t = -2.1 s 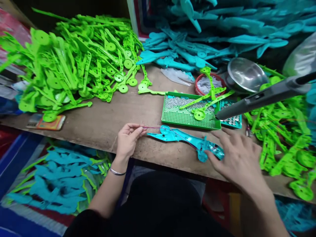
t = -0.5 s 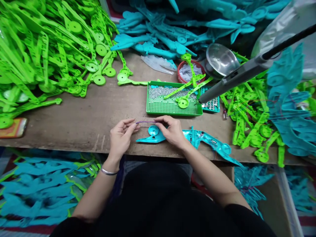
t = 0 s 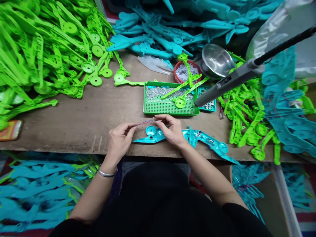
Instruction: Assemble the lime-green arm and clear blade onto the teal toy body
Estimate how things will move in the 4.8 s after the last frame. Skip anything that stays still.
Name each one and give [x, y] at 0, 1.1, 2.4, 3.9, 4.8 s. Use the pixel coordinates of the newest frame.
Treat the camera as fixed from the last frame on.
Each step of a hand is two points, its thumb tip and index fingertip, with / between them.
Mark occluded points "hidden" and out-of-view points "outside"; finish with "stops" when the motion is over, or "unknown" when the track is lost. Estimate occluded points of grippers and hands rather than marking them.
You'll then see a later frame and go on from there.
thin red and blue wire: [145, 122] [154, 118] [162, 118] [160, 121] [145, 123]
lime-green arm half with disc: [128, 82] [128, 82] [128, 123] [138, 125] [136, 126]
left hand: [136, 127]/[138, 126] [133, 120]/[133, 113] [132, 123]/[122, 118] [141, 125]/[142, 122] [144, 136]/[132, 124]
right hand: [156, 121]/[154, 118] [151, 126]/[151, 128] [158, 120]/[158, 122] [156, 124]/[156, 126] [144, 125]/[145, 130]

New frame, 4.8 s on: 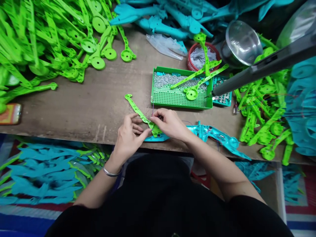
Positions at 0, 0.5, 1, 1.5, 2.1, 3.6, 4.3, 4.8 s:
thin red and blue wire: [153, 115] [149, 115] [149, 115] [152, 117] [144, 124] [140, 122] [136, 119] [136, 121]
lime-green arm half with disc: [143, 117] [141, 116] [138, 117] [140, 118] [136, 117] [138, 121] stops
left hand: [151, 129]/[138, 114] [145, 125]/[134, 113] [148, 123]/[142, 120] [148, 125]/[142, 118] [146, 125]/[140, 118] [142, 119]/[135, 112] [141, 120]/[133, 114] [140, 121]/[134, 113]
right hand: [151, 117]/[152, 122] [145, 116]/[148, 121] [145, 119]/[148, 123] [150, 123]/[147, 125] [146, 133]/[143, 123] [137, 110]/[131, 113] [135, 112]/[128, 113] [135, 112]/[127, 108]

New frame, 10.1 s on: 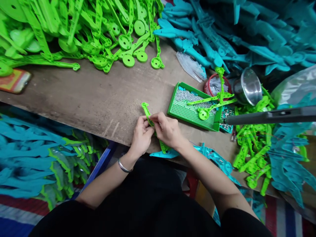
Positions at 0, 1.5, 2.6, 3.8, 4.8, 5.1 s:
thin red and blue wire: [153, 124] [161, 137] [162, 137] [169, 143] [179, 144] [177, 144]
left hand: [156, 128]/[151, 119] [166, 134]/[152, 120] [164, 136]/[144, 109] [172, 154]/[182, 138] [174, 154]/[180, 146] [174, 154]/[180, 146]
right hand: [155, 122]/[150, 120] [164, 142]/[162, 143] [168, 140]/[167, 141] [173, 143]/[171, 144] [189, 147]/[182, 146] [188, 146]/[182, 147]

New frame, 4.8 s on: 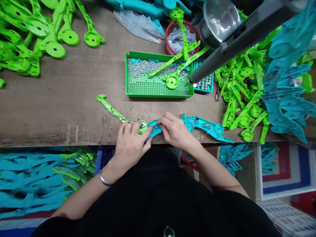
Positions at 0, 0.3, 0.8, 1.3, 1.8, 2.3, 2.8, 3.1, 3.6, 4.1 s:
teal toy body: [189, 122] [189, 122] [195, 123] [194, 122] [192, 123] [189, 123] stops
thin red and blue wire: [154, 125] [153, 125] [161, 123] [162, 123] [162, 123] [158, 125] stops
clear plastic blade: [139, 26] [139, 26] [139, 26] [139, 26] [139, 26] [148, 30] [125, 7] [104, 118] [115, 122] [116, 120]
left hand: [148, 137]/[152, 127] [148, 137]/[152, 126] [148, 137]/[153, 125] [148, 136]/[153, 125] [148, 137]/[152, 122] [139, 26]/[138, 28] [107, 21]/[101, 19] [105, 119]/[90, 106] [119, 123]/[97, 105] [126, 125]/[98, 102]
right hand: [162, 124]/[156, 125] [162, 124]/[157, 127] [173, 121]/[169, 123] [175, 123]/[168, 124] stops

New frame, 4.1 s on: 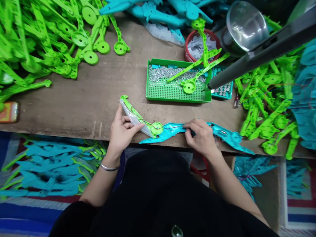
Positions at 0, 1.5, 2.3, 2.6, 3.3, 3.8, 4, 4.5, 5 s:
clear plastic blade: [135, 120] [136, 120] [134, 121] [135, 119] [122, 116] stops
lime-green arm half with disc: [118, 36] [118, 36] [118, 36] [118, 36] [118, 38] [129, 65] [154, 100] [139, 111] [144, 112]
left hand: [144, 125]/[120, 103] [142, 123]/[123, 100] [143, 122]/[127, 102] [143, 121]/[128, 100] [126, 55]/[123, 51] [130, 86]/[128, 90] [156, 133]/[155, 132] [120, 93]/[119, 87] [120, 93]/[121, 88]
right hand: [188, 128]/[183, 129] [188, 128]/[183, 129] [187, 127]/[183, 129] [188, 127]/[183, 129] [188, 126]/[185, 129] [181, 112]/[177, 110] [152, 98]/[147, 88] [142, 119]/[138, 109] [148, 120]/[143, 110]

